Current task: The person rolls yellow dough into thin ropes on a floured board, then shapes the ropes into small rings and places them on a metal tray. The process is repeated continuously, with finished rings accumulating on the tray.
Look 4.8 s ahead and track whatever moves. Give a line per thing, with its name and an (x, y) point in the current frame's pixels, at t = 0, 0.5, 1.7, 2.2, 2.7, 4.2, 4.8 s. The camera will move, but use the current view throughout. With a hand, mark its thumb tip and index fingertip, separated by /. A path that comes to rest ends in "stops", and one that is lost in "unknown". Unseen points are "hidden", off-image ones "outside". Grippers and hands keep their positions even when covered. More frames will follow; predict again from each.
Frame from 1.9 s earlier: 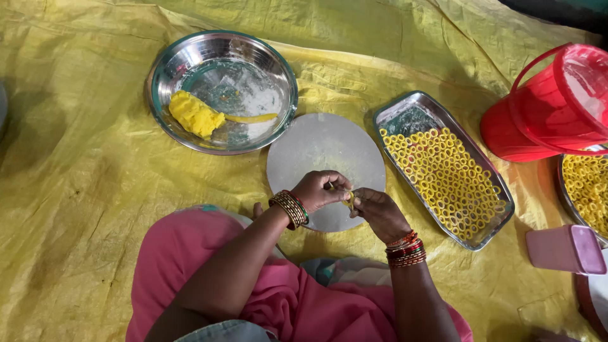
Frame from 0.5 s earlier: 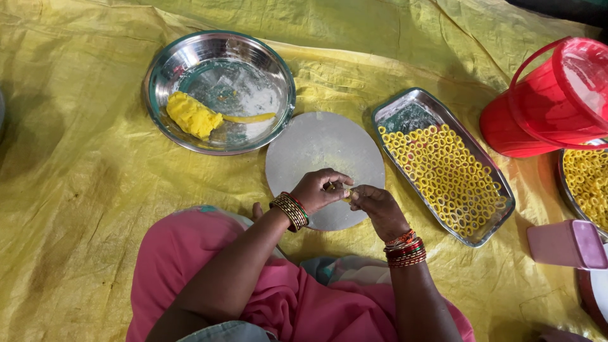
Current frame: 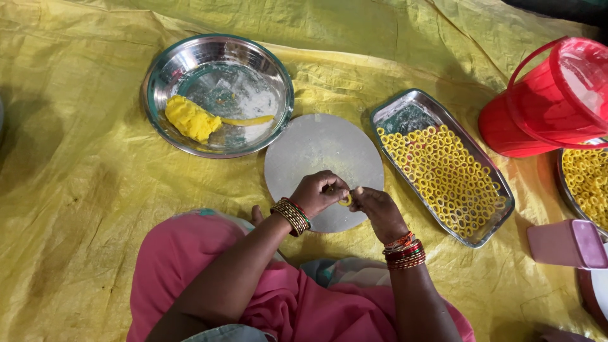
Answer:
left hand: (346, 194)/(345, 191) (343, 181)/(343, 186) (344, 182)/(337, 196) (347, 187)/(340, 198) (346, 188)/(340, 195) (342, 191)/(339, 191) (340, 196)/(339, 193)
right hand: (359, 190)/(350, 197) (350, 194)/(354, 188) (348, 199)/(353, 192) (345, 197)/(351, 188) (344, 198)/(352, 189) (352, 193)/(341, 198) (348, 198)/(341, 202)

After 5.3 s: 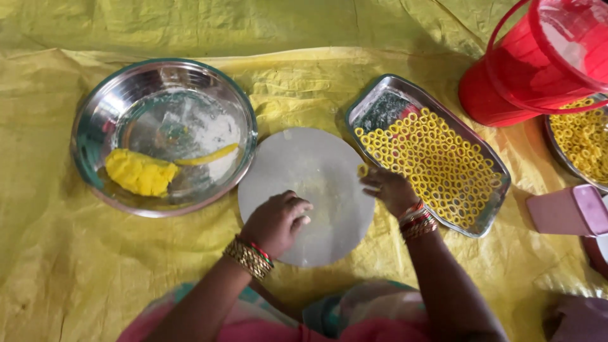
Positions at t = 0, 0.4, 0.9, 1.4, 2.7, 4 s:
short yellow dough rope piece: hidden hidden (283, 196) (284, 200) hidden (295, 217)
left hand: (306, 221)/(307, 210) (303, 216)/(305, 205) (301, 223)/(304, 212) (302, 228)/(304, 217) (292, 226)/(305, 217) (275, 186)/(270, 175)
right hand: (378, 173)/(370, 171) (373, 126)/(380, 125) (369, 135)/(363, 130) (364, 134)/(364, 133) (373, 136)/(371, 127) (343, 181)/(352, 170)

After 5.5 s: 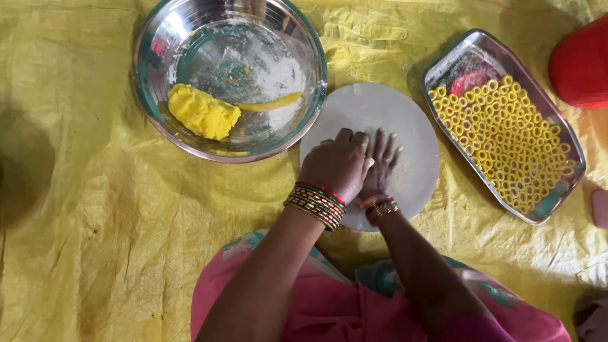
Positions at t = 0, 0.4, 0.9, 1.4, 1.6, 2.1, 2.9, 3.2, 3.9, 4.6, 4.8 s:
short yellow dough rope piece: hidden hidden hidden hidden hidden hidden (390, 190) (429, 223) (501, 253) (471, 260) (472, 268)
left hand: (371, 162)/(359, 143) (369, 163)/(358, 145) (372, 164)/(362, 142) (370, 162)/(357, 146) (368, 162)/(357, 142) (372, 161)/(359, 144) (370, 176)/(366, 153) (386, 186)/(387, 171) (396, 190)/(394, 187) (398, 187)/(398, 180) (407, 191)/(406, 185)
right hand: (351, 158)/(367, 130) (352, 159)/(366, 132) (339, 170)/(349, 144) (369, 153)/(384, 123) (343, 169)/(350, 141) (352, 161)/(360, 136) (382, 172)/(384, 167) (411, 184)/(397, 183) (432, 182)/(416, 179) (402, 199)/(402, 187) (400, 198)/(399, 191)

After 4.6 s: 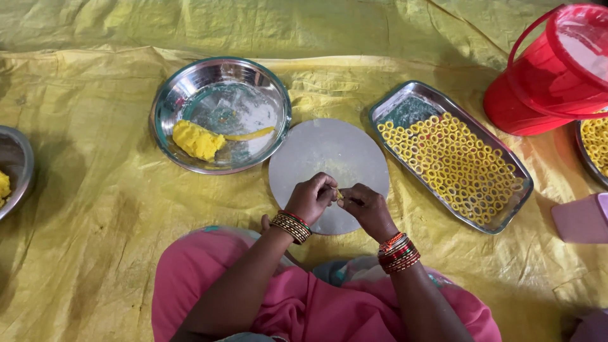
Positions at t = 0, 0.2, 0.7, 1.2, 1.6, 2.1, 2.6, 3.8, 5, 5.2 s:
left hand: (334, 191)/(334, 186) (337, 191)/(337, 187) (343, 193)/(337, 192) (342, 191)/(337, 193) (342, 192)/(337, 192) (338, 183)/(336, 194) (339, 188)/(336, 197) (340, 188)/(337, 200) (345, 195)/(345, 189) (344, 196)/(347, 190)
right hand: (340, 203)/(341, 195) (340, 203)/(342, 200) (347, 200)/(341, 200) (352, 194)/(345, 200) (350, 193)/(348, 196) (346, 194)/(347, 188) (343, 198)/(344, 186) (346, 199)/(346, 190) (358, 190)/(348, 195) (353, 192)/(345, 198)

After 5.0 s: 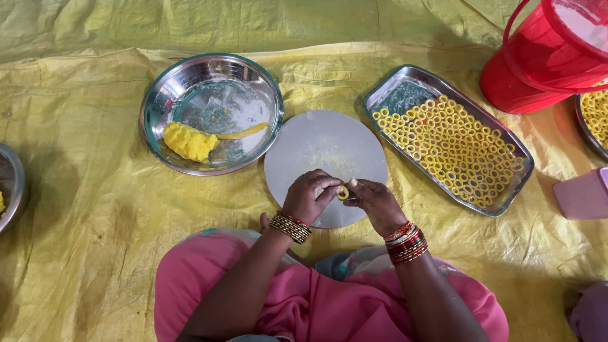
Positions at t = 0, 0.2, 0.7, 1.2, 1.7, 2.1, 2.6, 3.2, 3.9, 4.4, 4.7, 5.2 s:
left hand: (341, 189)/(340, 183) (340, 190)/(342, 183) (341, 189)/(340, 185) (341, 189)/(342, 182) (341, 190)/(339, 192) (337, 184)/(336, 194) (341, 188)/(340, 192) (343, 188)/(338, 199) (346, 188)/(344, 195) (342, 185)/(342, 192) stops
right hand: (354, 183)/(344, 189) (349, 186)/(341, 192) (355, 180)/(345, 187) (351, 186)/(346, 189) (350, 188)/(348, 194) (350, 192)/(346, 186) stops

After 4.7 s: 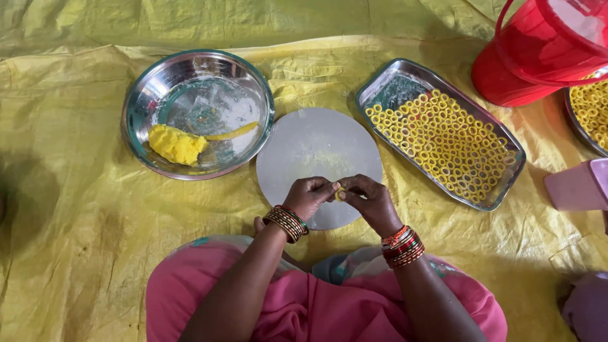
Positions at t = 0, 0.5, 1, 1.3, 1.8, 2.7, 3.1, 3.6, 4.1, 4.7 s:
short yellow dough rope piece: (340, 194) (336, 195) (335, 193) (329, 186) (325, 179) (329, 180) (323, 186) (372, 143) (405, 126) hidden
rectangular steel tray of dough rings: (440, 135) (440, 135) (440, 135) (440, 135) (440, 132) (444, 153) stops
left hand: (337, 186)/(334, 197) (334, 187)/(331, 193) (333, 187)/(333, 194) (324, 183)/(327, 187) (320, 176)/(321, 180) (325, 178)/(326, 182) (320, 182)/(316, 189) (324, 187)/(317, 178) (344, 234)/(339, 220) (342, 238)/(336, 226)
right hand: (340, 195)/(339, 186) (341, 192)/(340, 187) (340, 189)/(334, 182) (364, 182)/(367, 172) (427, 197)/(441, 184) (375, 174)/(375, 167) (327, 182)/(321, 181) (383, 143)/(376, 144) (410, 125)/(406, 122) (401, 123)/(398, 119)

